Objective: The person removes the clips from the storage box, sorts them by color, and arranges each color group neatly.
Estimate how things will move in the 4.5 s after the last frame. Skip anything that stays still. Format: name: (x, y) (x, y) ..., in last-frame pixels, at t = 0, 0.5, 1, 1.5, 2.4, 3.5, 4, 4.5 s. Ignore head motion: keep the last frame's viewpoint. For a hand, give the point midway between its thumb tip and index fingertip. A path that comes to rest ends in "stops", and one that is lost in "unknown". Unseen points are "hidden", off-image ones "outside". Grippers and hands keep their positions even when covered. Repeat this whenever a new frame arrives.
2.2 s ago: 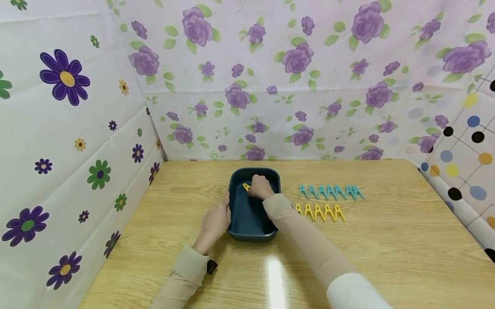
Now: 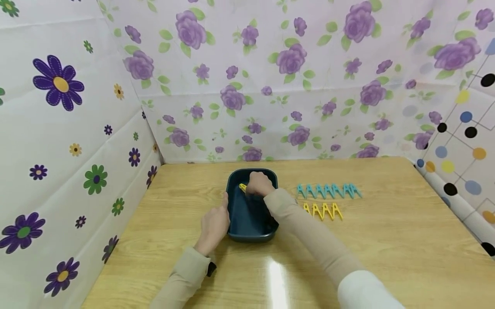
yellow clip: (244, 188) (253, 178) (277, 179) (300, 188) (320, 197) (340, 204) (346, 206) (348, 210)
left hand: (225, 199) (225, 198) (225, 198) (225, 205) (223, 213) stops
right hand: (247, 192) (256, 184) (276, 184) (297, 192) (318, 202) (336, 208) (344, 212) (344, 216)

